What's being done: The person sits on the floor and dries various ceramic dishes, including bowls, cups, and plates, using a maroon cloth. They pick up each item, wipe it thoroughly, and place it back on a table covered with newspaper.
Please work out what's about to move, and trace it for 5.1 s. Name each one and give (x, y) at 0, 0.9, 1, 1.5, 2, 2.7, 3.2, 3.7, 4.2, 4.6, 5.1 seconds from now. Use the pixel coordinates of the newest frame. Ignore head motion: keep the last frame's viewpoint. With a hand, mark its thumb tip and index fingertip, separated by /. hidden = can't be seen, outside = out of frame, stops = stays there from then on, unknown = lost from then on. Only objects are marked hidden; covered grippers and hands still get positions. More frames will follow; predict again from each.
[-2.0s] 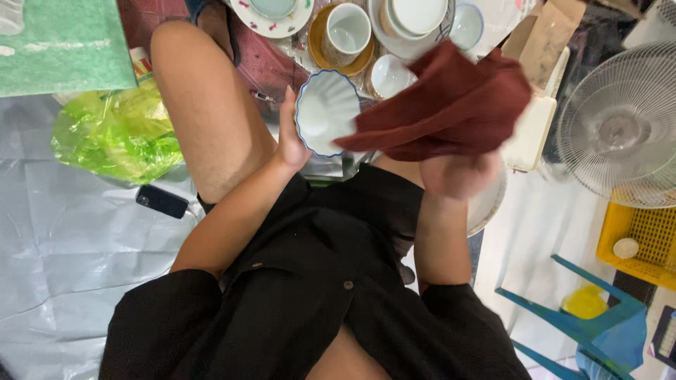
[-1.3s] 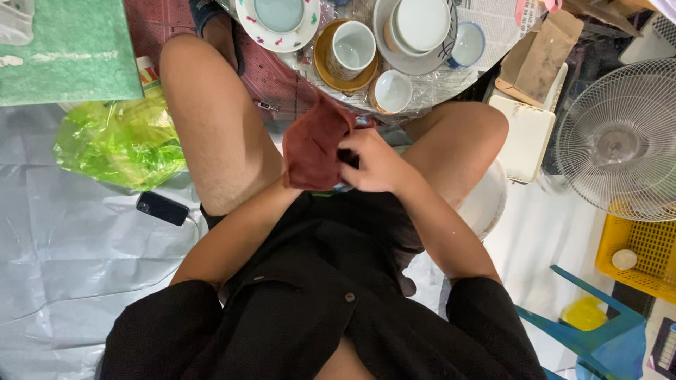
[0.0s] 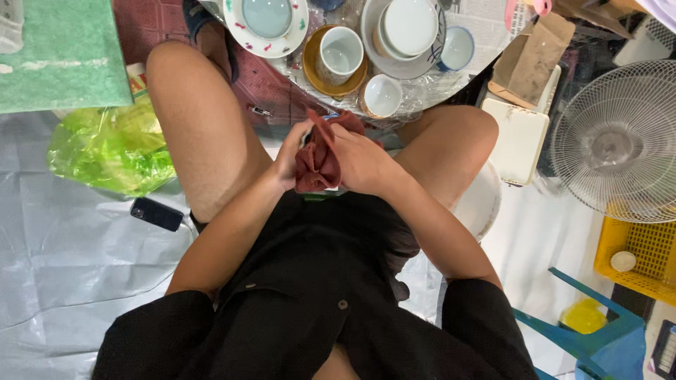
maroon cloth: (320, 156) (458, 173) (458, 188) (314, 166) (361, 145) (289, 141) (312, 155) (342, 161) (361, 134) (347, 161) (388, 120)
cream fluted bowl with blue rim: (312, 142) (316, 127) (318, 124) (309, 135) (324, 143) (254, 147) (284, 134) (298, 148) (300, 144) (328, 102) (346, 127)
left hand: (309, 123)/(335, 133) (280, 114)/(312, 99) (282, 113)/(315, 98) (298, 117)/(330, 106) (319, 148)/(321, 118) (263, 107)/(308, 112) (297, 137)/(300, 115) (320, 151)/(311, 146) (259, 144)/(286, 137) (322, 158)/(320, 119) (362, 188)/(336, 171)
right hand: (327, 172)/(316, 122) (414, 153)/(411, 115) (406, 152)/(409, 111) (321, 160)/(314, 134) (352, 137)/(341, 123) (293, 203)/(300, 175) (335, 182)/(328, 166) (340, 156)/(334, 110) (337, 145)/(320, 95) (317, 160)/(311, 119) (367, 126)/(366, 81)

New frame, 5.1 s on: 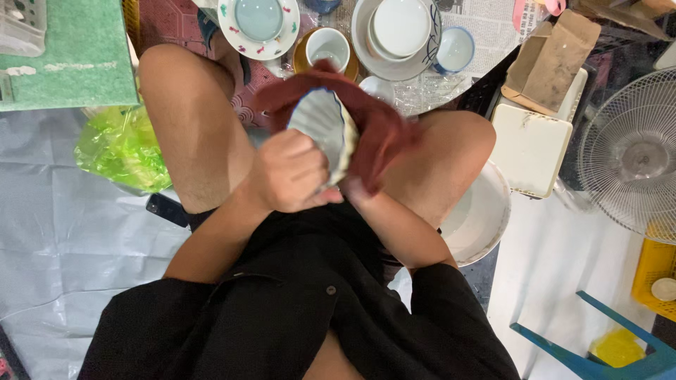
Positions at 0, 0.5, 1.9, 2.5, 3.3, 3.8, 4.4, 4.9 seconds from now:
maroon cloth: (370, 125) (308, 110) (357, 92) (344, 69) (358, 88) (356, 96) (324, 61) (365, 61)
cream fluted bowl with blue rim: (325, 132) hidden (369, 145) (363, 142) (356, 139) (311, 116) (354, 94) (358, 117)
left hand: (341, 193)/(316, 175) (280, 128)/(308, 149) (352, 174)/(325, 153) (319, 107)/(329, 123) (358, 149)/(352, 134) (319, 85)/(321, 113) (370, 151)/(346, 137) (347, 170)/(316, 126)
right hand: (348, 130)/(347, 86) (295, 186)/(288, 154) (348, 180)/(350, 66) (327, 147)/(350, 102) (368, 122)/(388, 89) (327, 112)/(369, 110) (318, 122)/(327, 94) (406, 127)/(377, 101)

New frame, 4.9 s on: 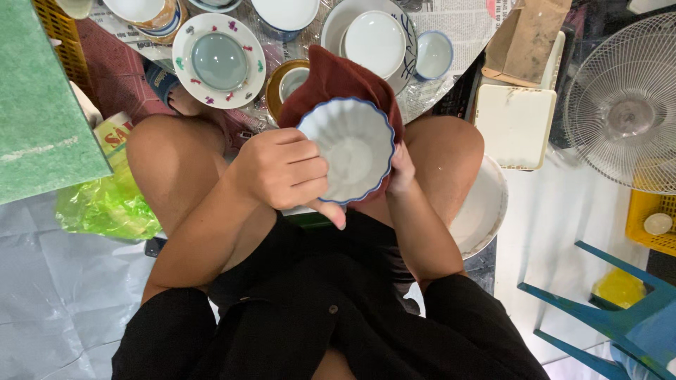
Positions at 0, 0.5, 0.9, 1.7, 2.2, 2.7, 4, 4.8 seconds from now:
maroon cloth: (343, 82) (372, 82) (383, 115) (340, 194) (476, 82) (343, 129) (381, 150) (429, 108)
cream fluted bowl with blue rim: (346, 150) (334, 134) (320, 127) (313, 134) (290, 96) (304, 124) (342, 140) (285, 102)
left hand: (344, 217)/(305, 180) (355, 191)/(326, 119) (315, 194)/(289, 78) (324, 195)/(324, 96) (245, 128)/(265, 46) (320, 169)/(319, 84) (356, 180)/(348, 101) (220, 120)/(254, 47)
right hand: (396, 148)/(362, 118) (369, 144)/(364, 105) (383, 126)/(388, 92) (336, 138)/(316, 113) (438, 138)/(490, 91) (314, 163)/(318, 113) (350, 156)/(337, 116) (359, 134)/(367, 101)

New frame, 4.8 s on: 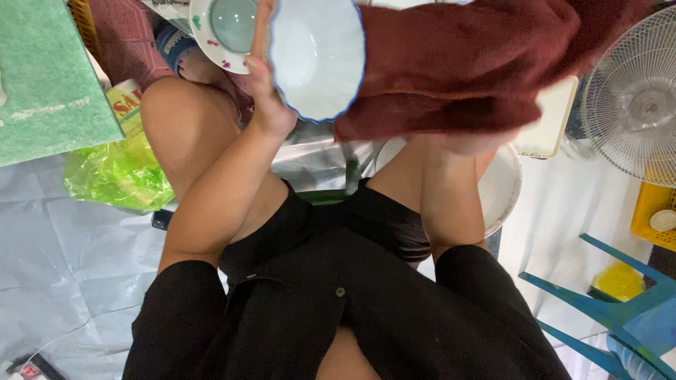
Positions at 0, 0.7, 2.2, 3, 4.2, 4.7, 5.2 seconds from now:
maroon cloth: (465, 74) (408, 109) (412, 106) (351, 148) (413, 66) (347, 74) (387, 138)
cream fluted bowl with blue rim: (315, 58) (364, 98) (362, 132) (336, 99) (340, 75) (255, 77) (332, 92)
left hand: (250, 68)/outside (385, 143)/(368, 57) (363, 182)/(371, 97) (346, 61)/(357, 80) (309, 69)/(317, 22) (290, 39)/(323, 16) (330, 69)/(341, 59)
right hand: (388, 100)/(399, 65) (364, 167)/(353, 101) (410, 108)/(361, 88) (349, 151)/(338, 118) (388, 108)/(391, 66) (329, 131)/(314, 102) (333, 146)/(327, 118)

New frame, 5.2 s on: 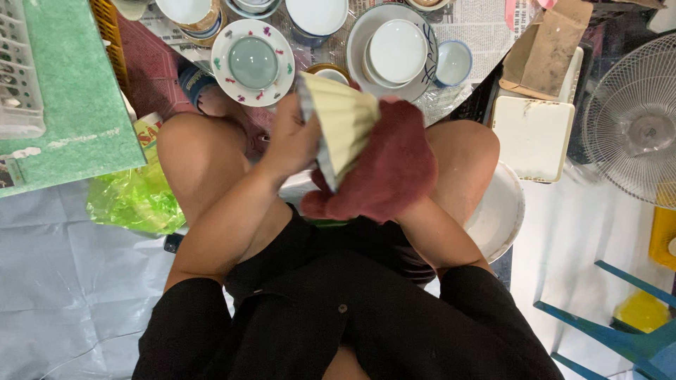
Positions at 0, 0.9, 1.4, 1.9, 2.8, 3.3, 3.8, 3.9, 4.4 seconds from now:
maroon cloth: (386, 167) (287, 144) (414, 121) (402, 104) (412, 100) (449, 94) (500, 87) (496, 89) (492, 68)
cream fluted bowl with blue rim: (336, 127) (284, 50) outside outside outside hidden hidden hidden hidden
small orange patterned bowl with white interior: (379, 117) (379, 117) (379, 117) (379, 117) (379, 117) (379, 117) (370, 105) (368, 108) (367, 136)
left hand: (334, 108)/(344, 98) (292, 73)/(307, 62) outside outside outside outside (363, 137)/(367, 121) (361, 138)/(366, 126) (359, 158)/(365, 148)
right hand: (337, 175)/(331, 150) (281, 156)/(271, 132) (388, 110)/(376, 116) (427, 97)/(421, 81) (415, 96)/(407, 88) (496, 56)/(461, 49) (540, 61)/(505, 38) (540, 61)/(506, 36) (568, 36)/outside

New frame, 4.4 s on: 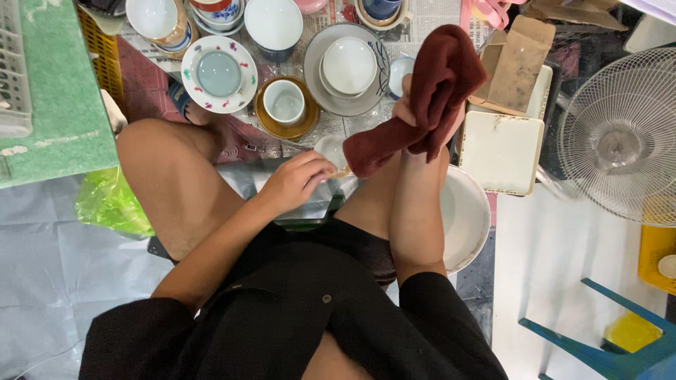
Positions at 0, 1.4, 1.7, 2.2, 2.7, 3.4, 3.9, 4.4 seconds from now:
maroon cloth: (433, 95) (406, 106) (263, 139) (284, 153) (310, 183) (336, 217) (370, 156) (359, 150)
small orange patterned bowl with white interior: (332, 155) (276, 116) (279, 134) (283, 158) (303, 158) (304, 177) outside outside
left hand: (324, 176)/(330, 167) (251, 146)/(286, 87) (268, 144)/(300, 115) (258, 118)/(304, 111) (286, 122)/(322, 130) (297, 213)/(299, 145) outside outside
right hand: (496, 66)/(467, 21) (423, 107)/(408, 90) (298, 162)/(286, 137) (318, 191)/(290, 167) (309, 176)/(298, 161) (324, 182)/(307, 168) (392, 109)/(339, 88) (385, 132)/(338, 109)

